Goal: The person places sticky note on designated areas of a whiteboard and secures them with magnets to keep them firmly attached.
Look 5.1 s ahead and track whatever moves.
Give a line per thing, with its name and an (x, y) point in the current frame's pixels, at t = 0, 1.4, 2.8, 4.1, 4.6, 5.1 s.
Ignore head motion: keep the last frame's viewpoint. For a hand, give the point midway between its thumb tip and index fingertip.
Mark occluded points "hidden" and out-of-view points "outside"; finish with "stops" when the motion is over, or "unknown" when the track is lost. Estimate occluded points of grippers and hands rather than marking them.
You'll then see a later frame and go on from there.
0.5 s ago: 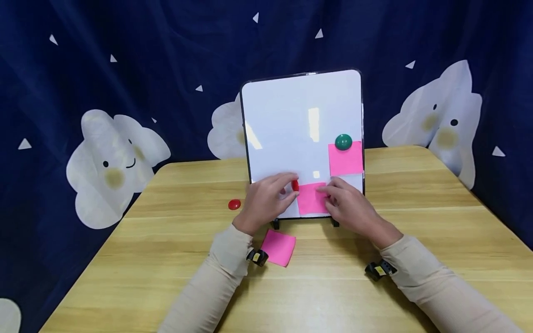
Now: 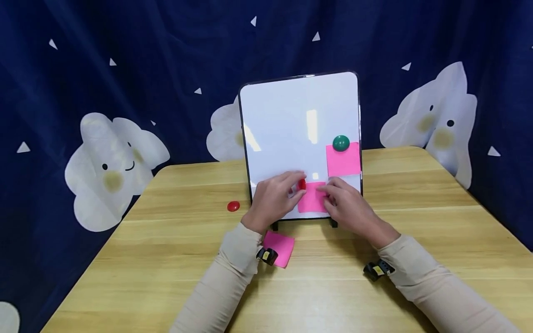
left hand: (304, 184) (307, 192) (307, 190) (307, 189) (289, 192) (264, 197)
right hand: (320, 196) (320, 196) (320, 196) (323, 195) (310, 203) (289, 223)

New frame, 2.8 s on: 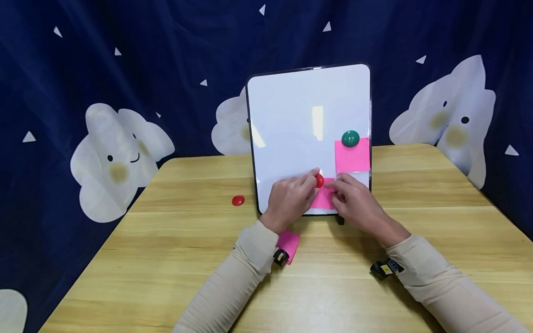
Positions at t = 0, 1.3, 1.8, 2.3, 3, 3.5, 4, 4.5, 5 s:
left hand: (314, 187) (314, 185) (295, 188) (270, 193) (253, 193) (243, 190) (237, 193) (235, 196) (239, 203)
right hand: (328, 193) (330, 192) (317, 201) (295, 220) (282, 232) (282, 235) (284, 240) (285, 242) (288, 250)

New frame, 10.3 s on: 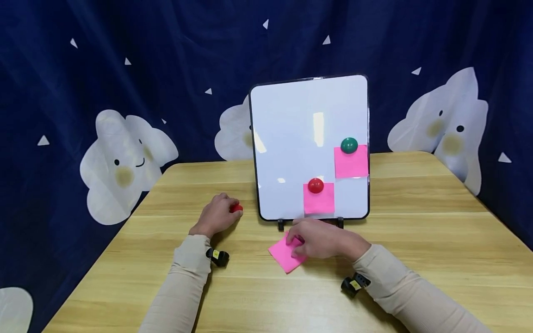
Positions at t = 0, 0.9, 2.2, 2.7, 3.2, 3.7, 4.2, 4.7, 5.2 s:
red round magnet: (238, 208) (237, 206) (236, 203) (236, 203) (235, 202) (235, 203) (236, 203) (234, 198) (240, 193)
pink sticky note: (288, 253) (286, 246) (281, 226) (280, 208) (275, 191) (273, 176) (273, 168) stops
left hand: (238, 208) (239, 207) (238, 207) (238, 207) (238, 207) (237, 207) (238, 207) (238, 201) (241, 189)
right hand: (289, 251) (288, 243) (287, 224) (286, 207) (281, 191) (279, 177) (278, 170) stops

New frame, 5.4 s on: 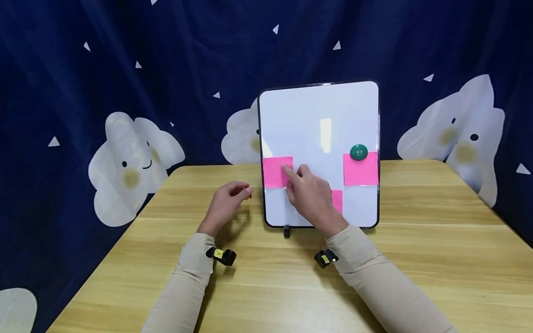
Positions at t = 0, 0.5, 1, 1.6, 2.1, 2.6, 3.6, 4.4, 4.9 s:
red round magnet: (249, 193) (250, 185) (255, 173) (262, 167) (268, 163) (277, 159) stops
left hand: (249, 188) (249, 180) (256, 172) (262, 166) (270, 161) (279, 158) (280, 155) (263, 170) (253, 184)
right hand: (284, 176) (287, 179) (287, 180) (286, 180) (286, 180) (287, 179) (286, 179) (311, 182) (344, 182)

